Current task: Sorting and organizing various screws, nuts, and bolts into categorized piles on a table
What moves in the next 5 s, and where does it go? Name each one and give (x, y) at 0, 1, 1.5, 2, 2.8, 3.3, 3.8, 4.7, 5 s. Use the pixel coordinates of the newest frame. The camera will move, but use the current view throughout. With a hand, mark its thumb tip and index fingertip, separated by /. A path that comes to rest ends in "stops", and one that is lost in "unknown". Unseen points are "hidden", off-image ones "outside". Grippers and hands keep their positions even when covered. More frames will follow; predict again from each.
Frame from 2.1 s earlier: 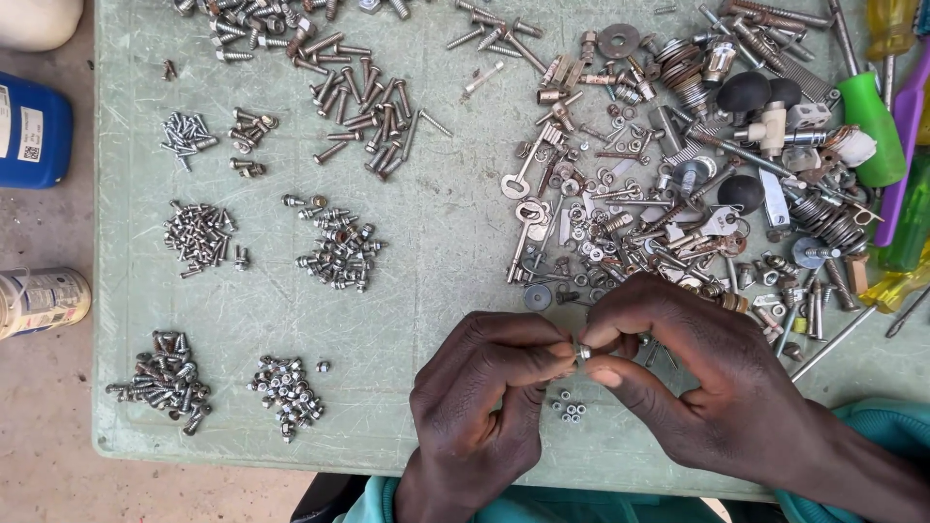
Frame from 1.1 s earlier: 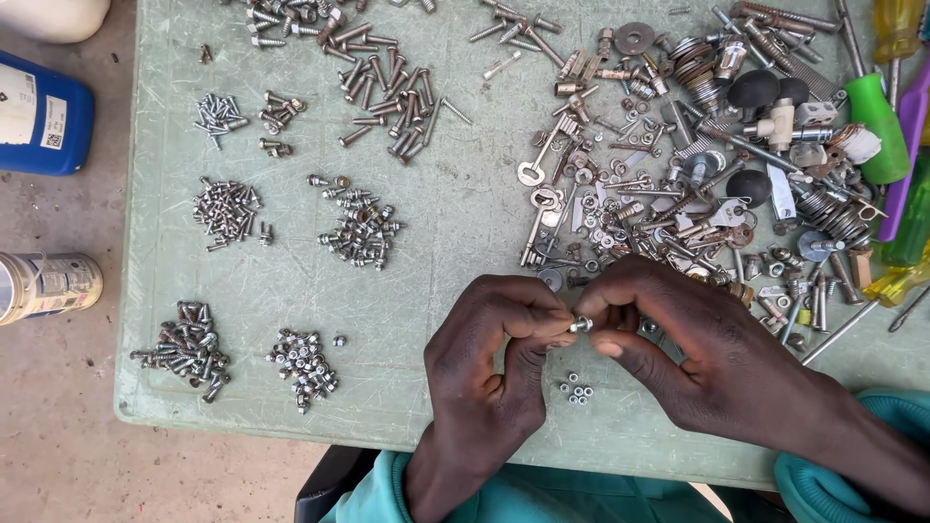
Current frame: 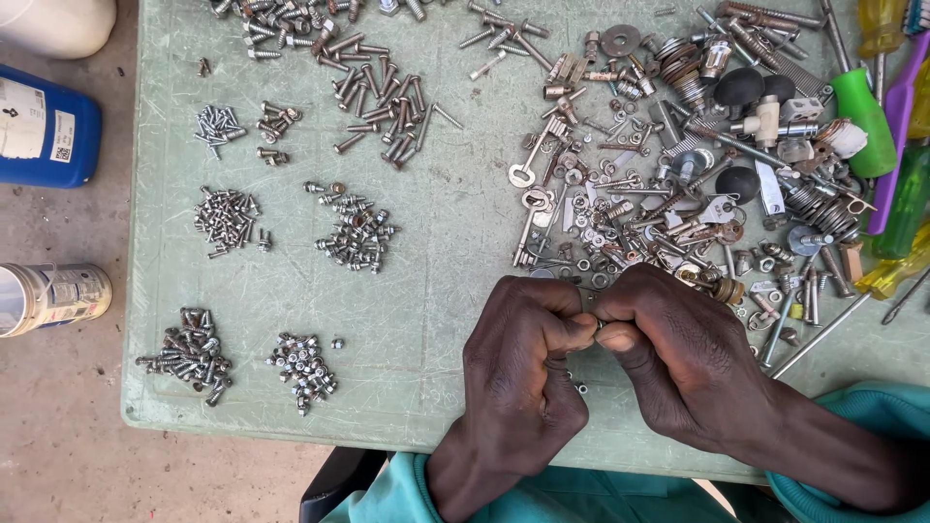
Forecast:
short silver bolt with nut: (599, 325) (593, 317) (589, 341) (596, 324) (596, 349) (583, 360) (570, 371) hidden hidden
left hand: (551, 345)/(578, 338) (566, 325)/(574, 329) (570, 334)/(576, 343) (559, 328)/(576, 329) (578, 350)/(577, 356) (566, 367)/(571, 383) (534, 377)/(555, 381) (396, 313)/(406, 308) (436, 330)/(448, 325)
right hand: (612, 338)/(603, 325) (603, 336)/(602, 326) (606, 348)/(634, 358) (614, 317)/(648, 358) (604, 368)/(608, 343) (593, 384)/(618, 386) (588, 360)/(605, 378) (623, 234)/(561, 236) (558, 236)/(539, 229)

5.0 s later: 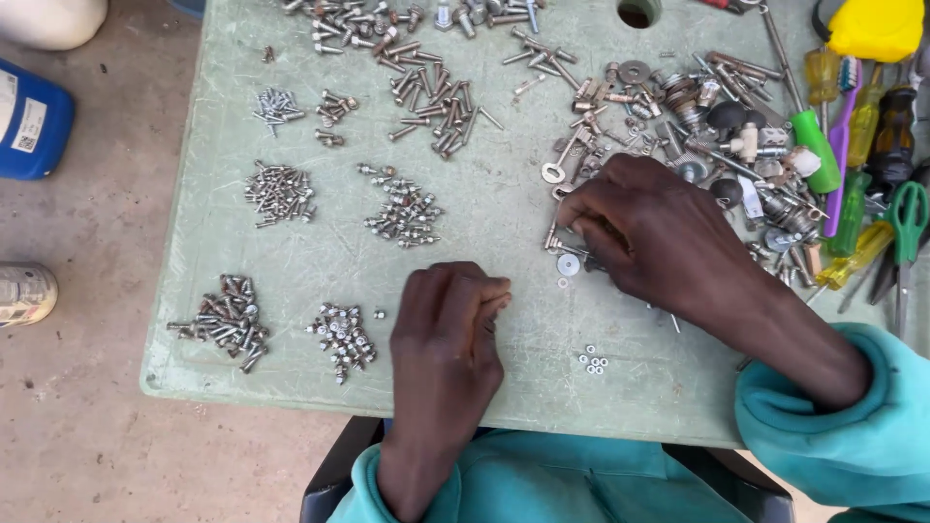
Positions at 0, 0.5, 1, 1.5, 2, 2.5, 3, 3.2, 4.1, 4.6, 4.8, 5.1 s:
small silver screw with nut: hidden hidden (593, 240) (608, 310) (608, 325) (597, 336) (578, 364) (546, 343) (395, 263) (350, 180) stops
left hand: (487, 298)/(505, 289) (491, 319)/(505, 313) (514, 305)/(527, 290) (578, 311)/(591, 310) (582, 318)/(590, 324) (556, 326)/(580, 333) (534, 358)/(566, 356) (527, 340)/(532, 341) (397, 269)/(394, 268) (383, 213)/(376, 212) (414, 225)/(416, 224) (513, 296)/(522, 291)
right hand: (588, 226)/(571, 220) (578, 241)/(580, 216) (596, 255)/(596, 239) (613, 328)/(617, 303) (607, 337)/(615, 311) (601, 343)/(605, 325) (586, 342)/(584, 374) (595, 326)/(572, 362) (807, 263)/(767, 281) (859, 274)/(810, 297) (853, 267)/(810, 286) (751, 230)/(744, 228)

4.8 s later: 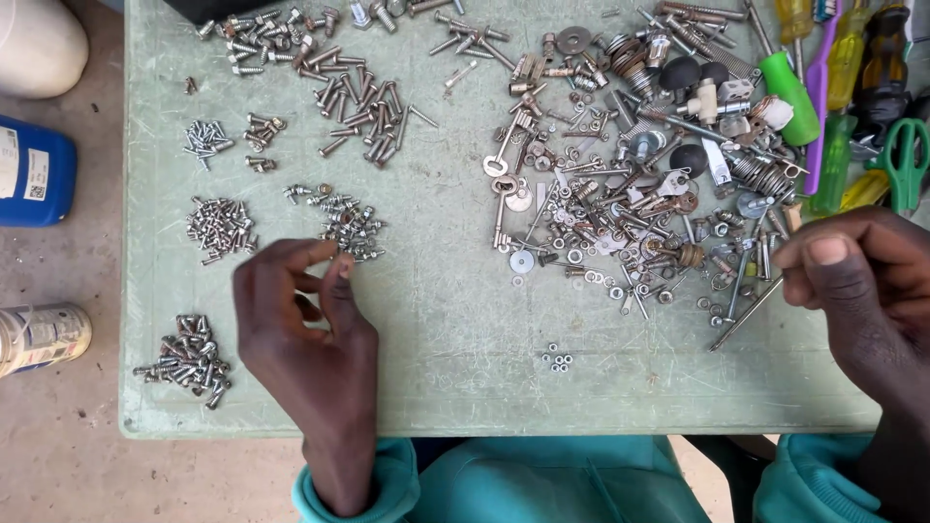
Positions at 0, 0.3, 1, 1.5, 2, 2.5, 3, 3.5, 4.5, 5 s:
silver hex nut: hidden hidden hidden hidden hidden hidden hidden hidden (640, 276) (673, 208)
left hand: (335, 253)/(337, 251) (450, 311)/(459, 305) (445, 315)/(460, 313) (444, 316)/(456, 317) (446, 316)/(460, 317) (442, 313)/(455, 315) (443, 311)/(454, 311) (445, 310)/(455, 313) (363, 314)/(369, 312) (344, 88)/(378, 60)
right hand: (821, 237)/(781, 259) (695, 213)/(692, 209) (581, 135)/(569, 118) (634, 107)/(641, 114) (651, 107)/(640, 89) (588, 112)/(598, 106) (575, 116)/(588, 108) (578, 125)/(592, 114) (654, 289)/(660, 270) (696, 227)/(683, 208)

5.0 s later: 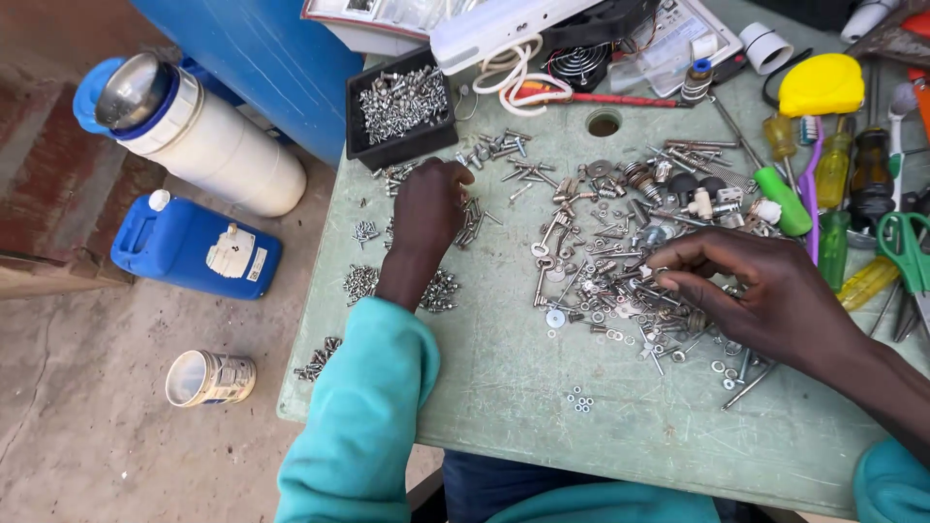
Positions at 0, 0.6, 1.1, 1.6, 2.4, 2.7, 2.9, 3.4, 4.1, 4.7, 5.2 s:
silver hex nut: (647, 272) (694, 241) (682, 274) (648, 315) (629, 335) (632, 342) (667, 317) hidden hidden hidden hidden
long steel bolt: hidden hidden (607, 314) (618, 326) (620, 339) (616, 343) (611, 341) (521, 342) (545, 290) (528, 349) (514, 343)
left hand: (448, 203)/(469, 186) (455, 200)/(472, 203) (602, 322)/(594, 311) (607, 338)/(601, 338) (600, 336)/(608, 347) (603, 342)/(608, 353) (596, 340)/(599, 351) (527, 343)/(529, 326) (540, 297)/(551, 279) (506, 358)/(522, 343) (495, 349)/(509, 344)
right hand: (664, 285)/(656, 272) (692, 256)/(683, 237) (688, 280)/(664, 263) (652, 329)/(641, 315) (636, 340)/(632, 325) (639, 347)/(631, 332) (670, 321)/(662, 311) (650, 294)/(640, 273) (699, 242)/(707, 225) (637, 334)/(631, 313) (565, 355)/(558, 323)

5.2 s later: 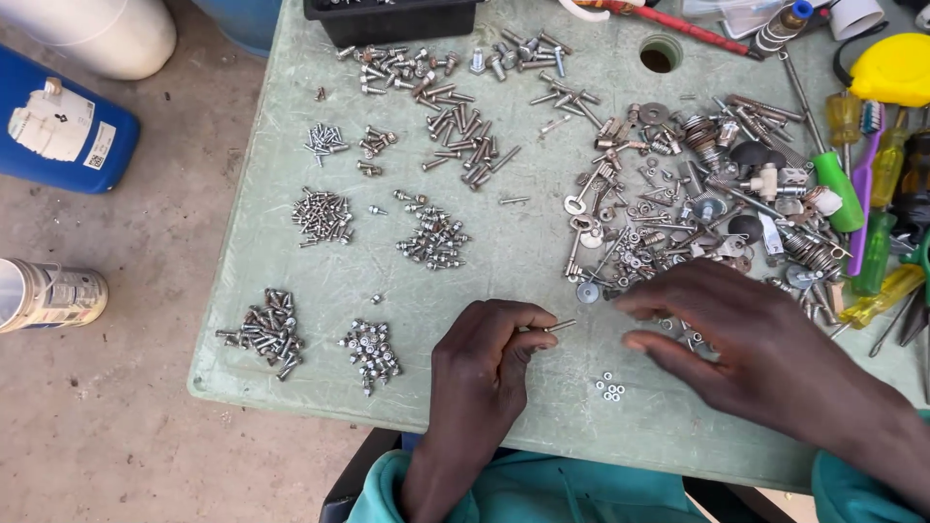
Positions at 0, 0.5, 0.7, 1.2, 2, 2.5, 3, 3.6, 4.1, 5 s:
left hand: (530, 330)/(551, 327) (508, 325)/(512, 298) (507, 327)/(518, 308) (516, 314)/(529, 305) (658, 290)/(673, 269) (627, 283)/(631, 277) (645, 273)/(647, 272) (751, 300)/(751, 277) (733, 288)/(780, 277) (751, 307)/(798, 298)
right hand: (628, 349)/(619, 308) (530, 227)/(539, 227) (499, 141)/(501, 127) (711, 285)/(686, 231) (749, 265)/(729, 243) (707, 277)/(693, 258) (799, 188)/(799, 186) (822, 174)/(818, 176) (810, 175)/(807, 179) (810, 180)/(817, 182)

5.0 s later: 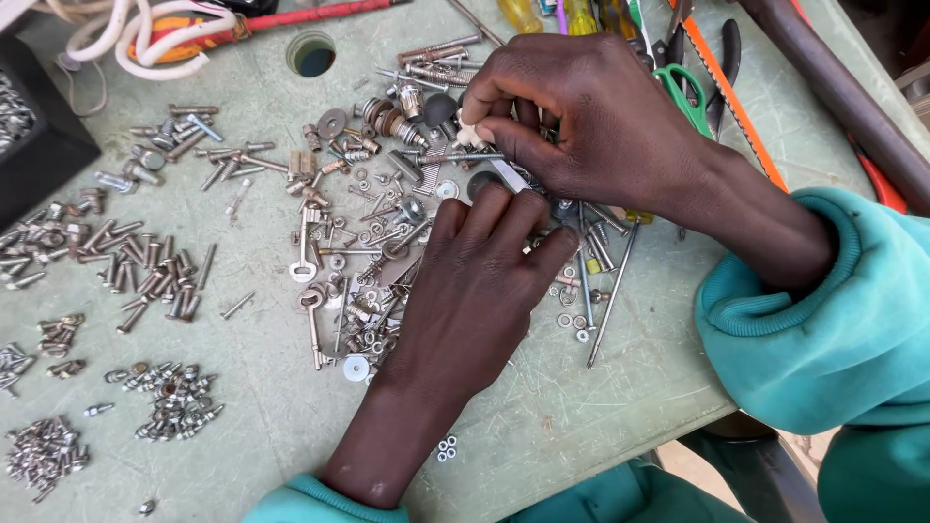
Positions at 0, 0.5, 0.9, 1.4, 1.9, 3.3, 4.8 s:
left hand: (529, 272)/(560, 239) (384, 266)/(368, 248) outside (481, 358)/(505, 304) (516, 260)/(495, 226) (500, 295)/(532, 251) outside
right hand: (476, 122)/(480, 122) (467, 139)/(463, 136) (474, 146)/(463, 140) (485, 104)/(472, 96) (500, 96)/(496, 86) (605, 230)/(586, 209) unknown

